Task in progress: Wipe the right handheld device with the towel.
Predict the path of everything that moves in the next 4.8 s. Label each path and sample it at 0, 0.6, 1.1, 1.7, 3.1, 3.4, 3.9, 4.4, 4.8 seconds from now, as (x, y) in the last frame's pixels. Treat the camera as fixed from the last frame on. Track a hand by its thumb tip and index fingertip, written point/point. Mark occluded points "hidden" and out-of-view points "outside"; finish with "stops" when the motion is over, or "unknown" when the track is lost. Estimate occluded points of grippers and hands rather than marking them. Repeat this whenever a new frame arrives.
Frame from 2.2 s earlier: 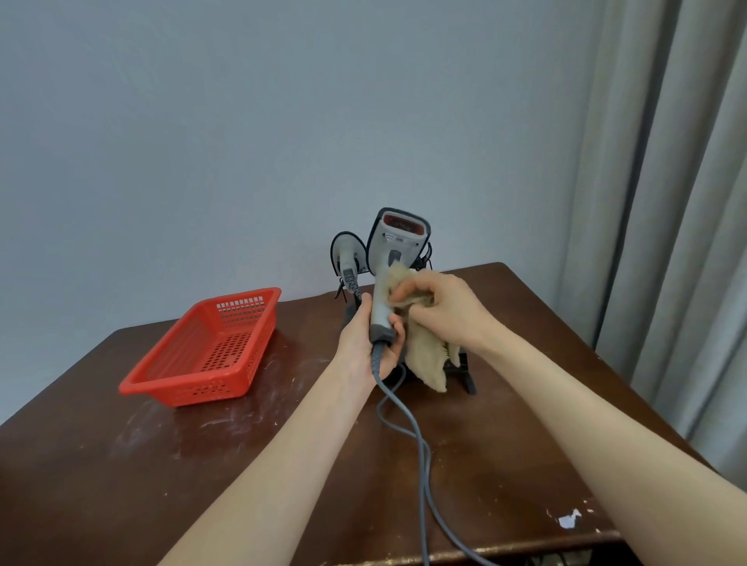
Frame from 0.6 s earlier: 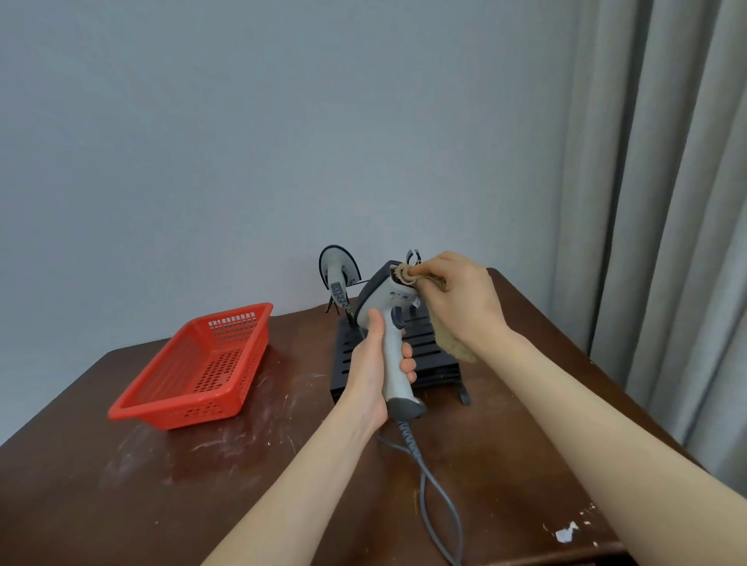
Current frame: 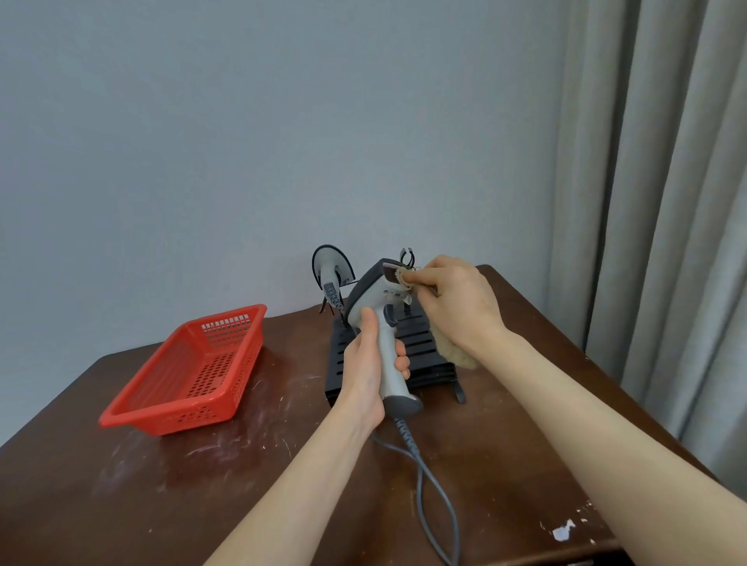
left hand: (374, 304)/(401, 333) (371, 300)/(399, 332) (372, 294)/(404, 322) (366, 303)/(402, 332) (352, 307)/(387, 335) (363, 304)/(397, 335) stops
right hand: (418, 277)/(399, 269) (396, 266)/(375, 261) (406, 260)/(382, 253) (420, 264)/(398, 260) (411, 262)/(405, 256) (406, 268)/(399, 267) (382, 267)/(377, 270) (382, 263)/(381, 266) (403, 272)/(393, 272)

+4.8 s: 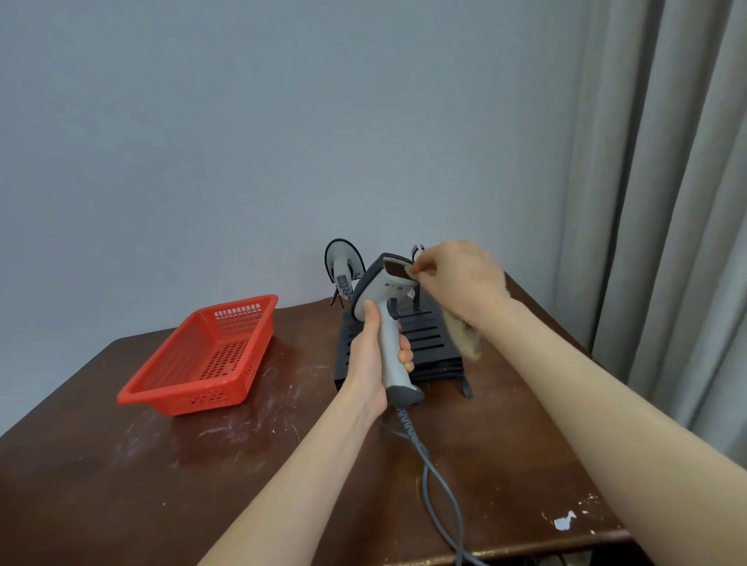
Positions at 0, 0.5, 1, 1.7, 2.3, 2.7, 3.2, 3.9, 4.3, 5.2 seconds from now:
gray barcode scanner with dark handle base: (385, 315) (388, 320) (405, 315) (411, 316) (413, 314) (406, 315) (414, 313) stops
beige towel: (461, 328) (459, 327) (464, 317) (507, 329) (504, 331) (525, 329) (502, 328) (498, 314) stops
left hand: (377, 299)/(407, 329) (378, 300)/(407, 331) (398, 295)/(425, 328) (401, 295)/(427, 326) (404, 293)/(427, 324) (397, 296)/(420, 324) (404, 293)/(426, 323) stops
right hand: (416, 266)/(406, 266) (426, 270)/(412, 269) (422, 262)/(415, 263) (467, 267)/(452, 269) (461, 261)/(446, 264) (477, 273)/(464, 279) (464, 264)/(444, 271) (455, 273)/(455, 280) (458, 279)/(470, 285) (453, 280)/(458, 284)

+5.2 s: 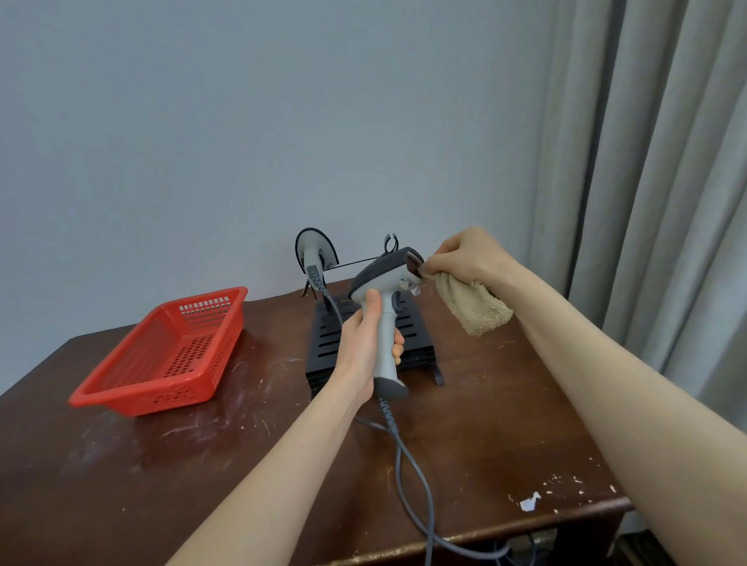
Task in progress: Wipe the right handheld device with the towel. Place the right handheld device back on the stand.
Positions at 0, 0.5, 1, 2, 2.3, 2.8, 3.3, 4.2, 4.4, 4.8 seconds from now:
gray barcode scanner with dark handle base: (386, 307) (389, 309) (386, 307) (385, 310) (389, 311) (390, 312) (387, 300) (385, 243) (386, 230) (391, 212)
beige towel: (472, 303) (463, 305) (469, 302) (458, 310) (450, 310) (469, 316) (467, 321) (476, 369) stops
left hand: (376, 287)/(396, 316) (380, 289)/(398, 318) (376, 288)/(399, 315) (377, 292)/(404, 321) (380, 292)/(407, 324) (380, 293)/(404, 323) (377, 281)/(402, 312) (393, 259)/(400, 250) (390, 242)/(396, 233) (389, 233)/(397, 216)
right hand: (424, 269)/(429, 274) (432, 264)/(439, 270) (432, 265)/(432, 267) (415, 266)/(419, 264) (414, 258)/(412, 261) (423, 271)/(425, 274) (428, 265)/(428, 271) (389, 239)/(386, 268) (372, 244)/(384, 253) (382, 236)/(386, 243)

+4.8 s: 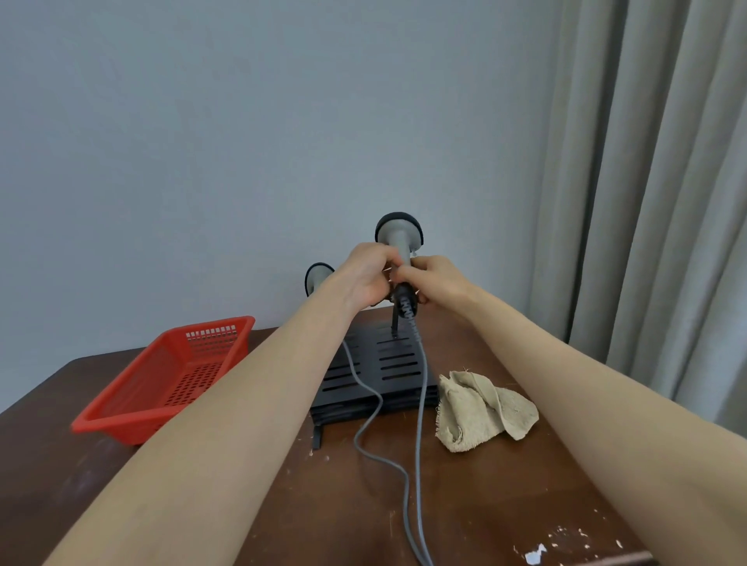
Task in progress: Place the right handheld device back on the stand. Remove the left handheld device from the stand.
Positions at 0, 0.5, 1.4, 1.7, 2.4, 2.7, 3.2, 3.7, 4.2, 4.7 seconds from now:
gray barcode scanner with dark handle base: (400, 254) (408, 251) (399, 256) (396, 264) (395, 279) (393, 280) (397, 279) (390, 276) stops
left hand: (398, 273)/(406, 258) (394, 302)/(366, 278) (398, 313)/(380, 313) (399, 313)/(382, 314) (396, 314)/(382, 316) (396, 317)/(379, 316) (373, 301)/(374, 288) (298, 267)/(310, 292) (335, 327)/(313, 322) (337, 327)/(322, 321)
right hand: (391, 276)/(395, 283) (409, 261)/(408, 270) (402, 265)/(403, 275) (400, 272)/(401, 282) (390, 281)/(400, 284) (387, 282)/(397, 284) (390, 282)/(397, 284) (373, 258)/(382, 238) (317, 277)/(342, 284) (314, 294)/(322, 303)

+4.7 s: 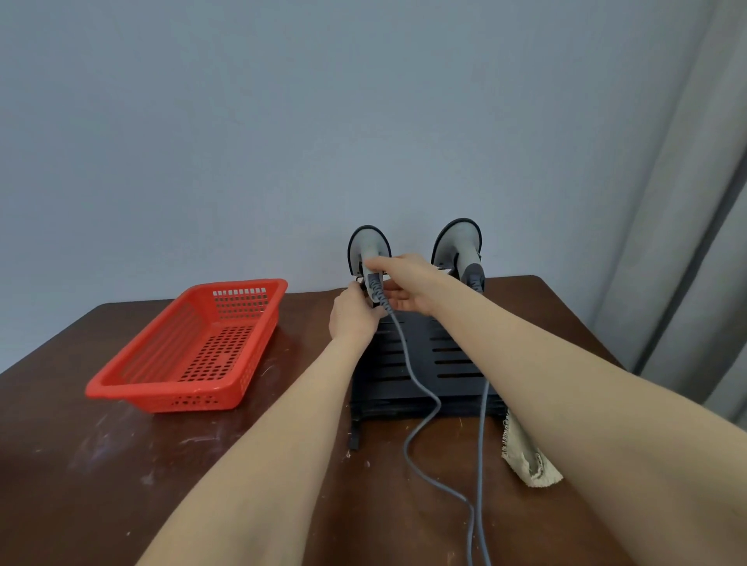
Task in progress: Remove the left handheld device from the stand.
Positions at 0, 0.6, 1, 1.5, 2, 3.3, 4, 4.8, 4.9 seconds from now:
gray barcode scanner with light handle base: (370, 260) (369, 254) (382, 224) (466, 259) (509, 293) (505, 339) (486, 342) (462, 351) (460, 350)
left hand: (383, 304)/(365, 295) (377, 300)/(371, 299) (377, 309)/(360, 295) (386, 280)/(370, 247) (472, 265)/(473, 283) (356, 290)/(372, 282) (330, 274)/(359, 287) (307, 270)/(367, 293) (309, 267)/(370, 292)
right hand: (362, 265)/(369, 276) (355, 248)/(376, 252) (396, 230)/(395, 246) (509, 282)/(478, 284) (542, 311)/(498, 326) (504, 312)/(482, 355) (480, 314)/(456, 360) (448, 330)/(435, 373) (447, 330)/(434, 371)

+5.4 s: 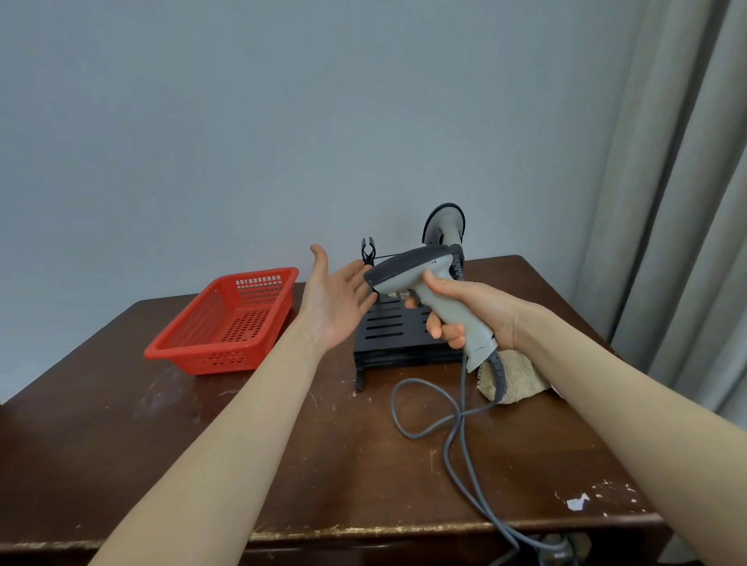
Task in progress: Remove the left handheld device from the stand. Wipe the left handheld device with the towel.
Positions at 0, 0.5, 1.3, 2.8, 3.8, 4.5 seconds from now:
gray barcode scanner with light handle base: (433, 292) (433, 292) (414, 264) (423, 281) (425, 284) (416, 283)
beige towel: (514, 376) (514, 376) (514, 376) (499, 273) (463, 295) (454, 313)
left hand: (318, 241)/(369, 265) (316, 242)/(371, 265) (431, 262)/(443, 270) (442, 313)/(451, 293) (418, 263)/(461, 287) (392, 261)/(449, 283)
right hand: (421, 273)/(407, 308) (422, 271)/(411, 307) (449, 236)/(435, 281) (476, 252)/(482, 252) (440, 286)/(446, 291) (431, 300)/(428, 300)

